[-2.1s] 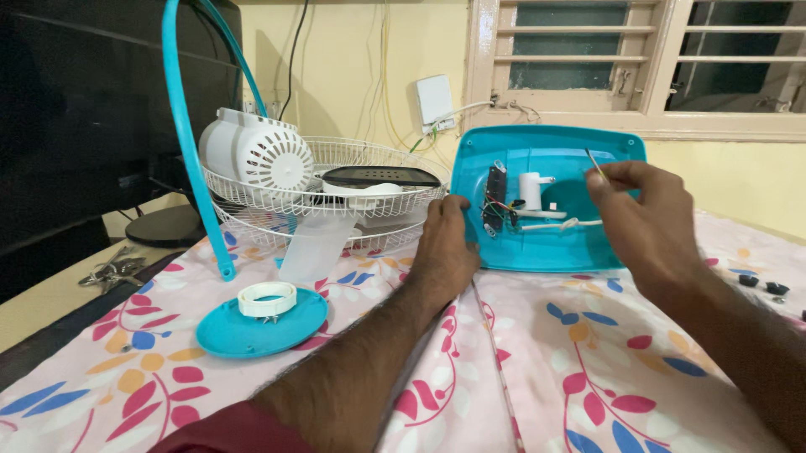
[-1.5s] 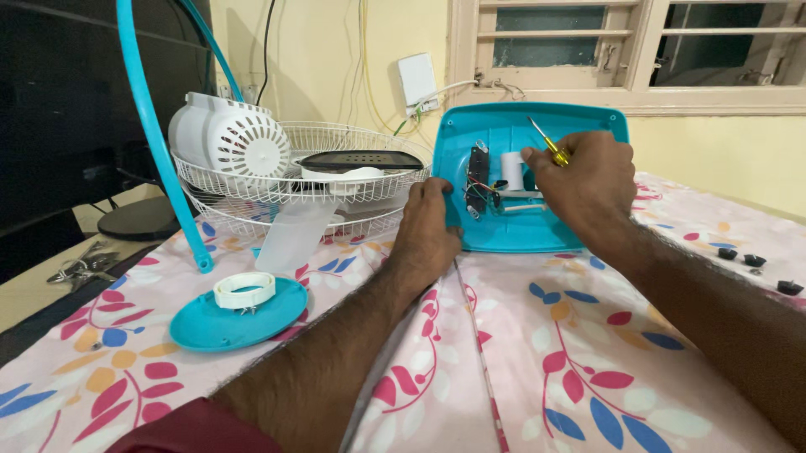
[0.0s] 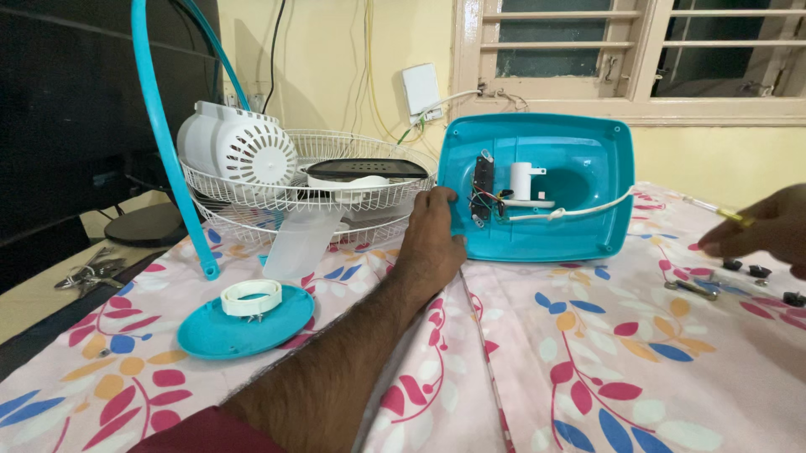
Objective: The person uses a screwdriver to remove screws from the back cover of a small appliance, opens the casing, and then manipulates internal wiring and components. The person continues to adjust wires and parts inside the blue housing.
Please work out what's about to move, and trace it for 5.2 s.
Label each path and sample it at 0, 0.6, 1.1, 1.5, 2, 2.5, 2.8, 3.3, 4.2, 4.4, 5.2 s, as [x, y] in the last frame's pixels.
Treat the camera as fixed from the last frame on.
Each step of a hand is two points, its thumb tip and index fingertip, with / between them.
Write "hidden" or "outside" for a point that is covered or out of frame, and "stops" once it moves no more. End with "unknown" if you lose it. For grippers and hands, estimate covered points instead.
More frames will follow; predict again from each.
yellow-handled screwdriver: [718, 210] [744, 146] [557, 154] [575, 148] [605, 159] [566, 155] [527, 174] [582, 184] [585, 203] [565, 190] [566, 215]
black switch assembly with white buttons: [482, 189] [482, 189] [482, 189] [482, 189] [484, 189] [488, 198] [491, 201] [507, 195] [507, 215] stops
white cylindrical capacitor: [521, 180] [521, 180] [521, 180] [522, 178] [537, 151] [515, 186] [516, 204] [517, 246] stops
left hand: [460, 239]/[452, 194] [454, 240]/[449, 195] [459, 241]/[450, 195] [459, 242]/[450, 196] [460, 243]/[461, 195] [474, 228]/[469, 215] [478, 231]/[472, 217] [471, 221]/[471, 207] [462, 217]/[477, 209] [460, 218]/[473, 210] [465, 203]/[476, 207]
right hand: [714, 251]/[712, 245] [693, 183]/[707, 196] [531, 181]/[540, 160] [547, 173]/[546, 165] [571, 148]/[565, 140] [531, 179]/[542, 166] [507, 185]/[502, 192] [550, 143]/[538, 177] [552, 204]/[541, 201] [546, 214]/[537, 210] [541, 212]/[539, 229]

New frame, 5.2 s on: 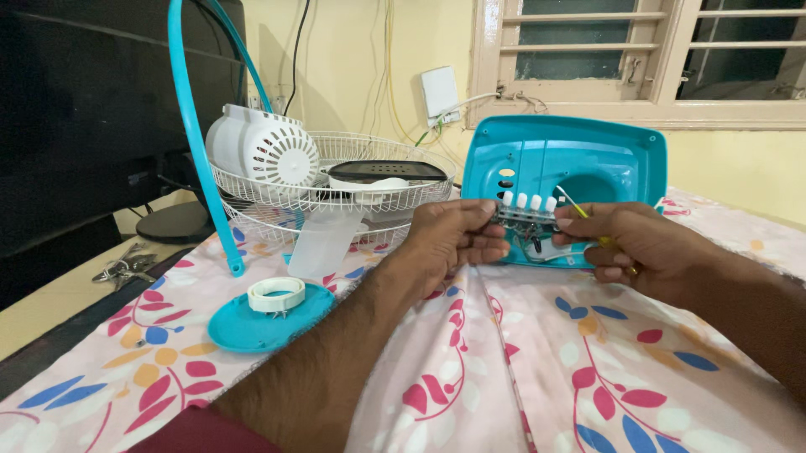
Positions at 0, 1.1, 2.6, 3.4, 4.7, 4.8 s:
yellow-handled screwdriver: [589, 220] [604, 182] [597, 184] [592, 189] stops
black switch assembly with white buttons: [526, 214] [535, 180] [542, 187] [538, 188] [530, 189] [530, 191]
left hand: [487, 207]/[497, 211] [504, 190]/[508, 192] [514, 204]/[515, 194] [508, 199]/[512, 192] [496, 196]/[505, 196] [497, 197]/[505, 197]
right hand: [564, 217]/[561, 234] [578, 192]/[566, 192] [562, 202]/[569, 194] [559, 215]/[564, 189] [568, 217]/[559, 193] [568, 218]/[557, 195]

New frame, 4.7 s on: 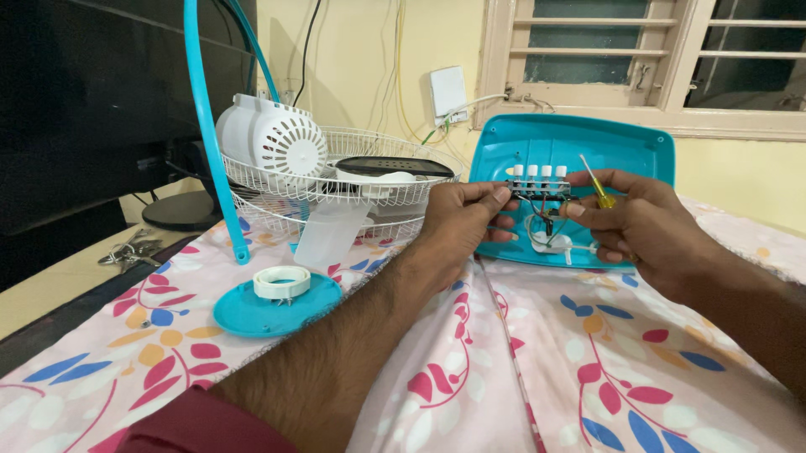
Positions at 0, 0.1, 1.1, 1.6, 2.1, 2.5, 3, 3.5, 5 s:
yellow-handled screwdriver: [598, 189] [597, 190] [595, 191] [592, 198] [593, 192] [611, 181] [608, 182] [604, 185] [584, 206]
black switch assembly with white buttons: [539, 185] [539, 187] [536, 190] [538, 200] [537, 195] [538, 194] [537, 194] [532, 200] [538, 201]
left hand: [505, 191]/[514, 191] [506, 192]/[513, 192] [503, 189]/[511, 199] [505, 209]/[518, 181] [505, 215]/[520, 174] [502, 216]/[522, 178] [500, 221]/[519, 177] [501, 229]/[532, 180] [505, 216]/[503, 198]
right hand: [577, 213]/[568, 190] [577, 214]/[566, 191] [559, 217]/[560, 178] [560, 226]/[557, 193] [564, 221]/[562, 183] [574, 219]/[579, 195] [576, 220]/[583, 211] [575, 224]/[581, 210] [555, 223]/[550, 183]

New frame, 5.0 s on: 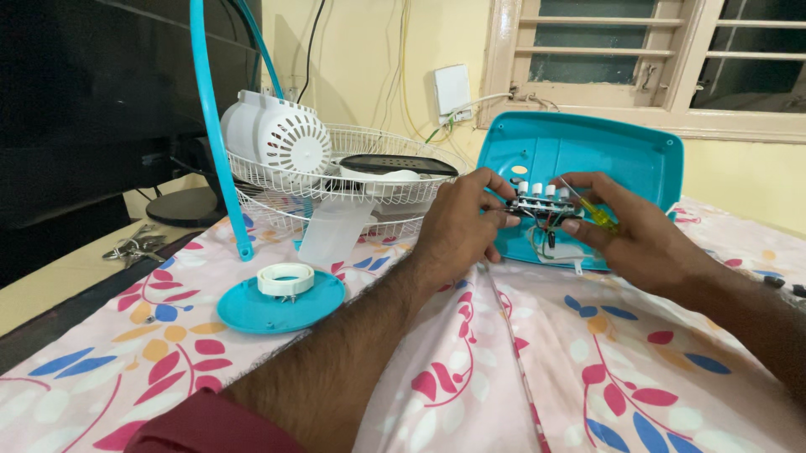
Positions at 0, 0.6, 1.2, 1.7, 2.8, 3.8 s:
yellow-handled screwdriver: [591, 208] [587, 209] [589, 202] [603, 192] stops
left hand: [511, 216]/[509, 198] [514, 217]/[513, 211] [499, 207]/[504, 201] [500, 204]/[507, 197] [499, 219]/[521, 181] [484, 214]/[523, 178]
right hand: [561, 225]/[557, 184] [559, 226]/[561, 192] [556, 228]/[565, 184] [568, 223]/[565, 189] [576, 228]/[576, 216] [573, 229]/[576, 215]

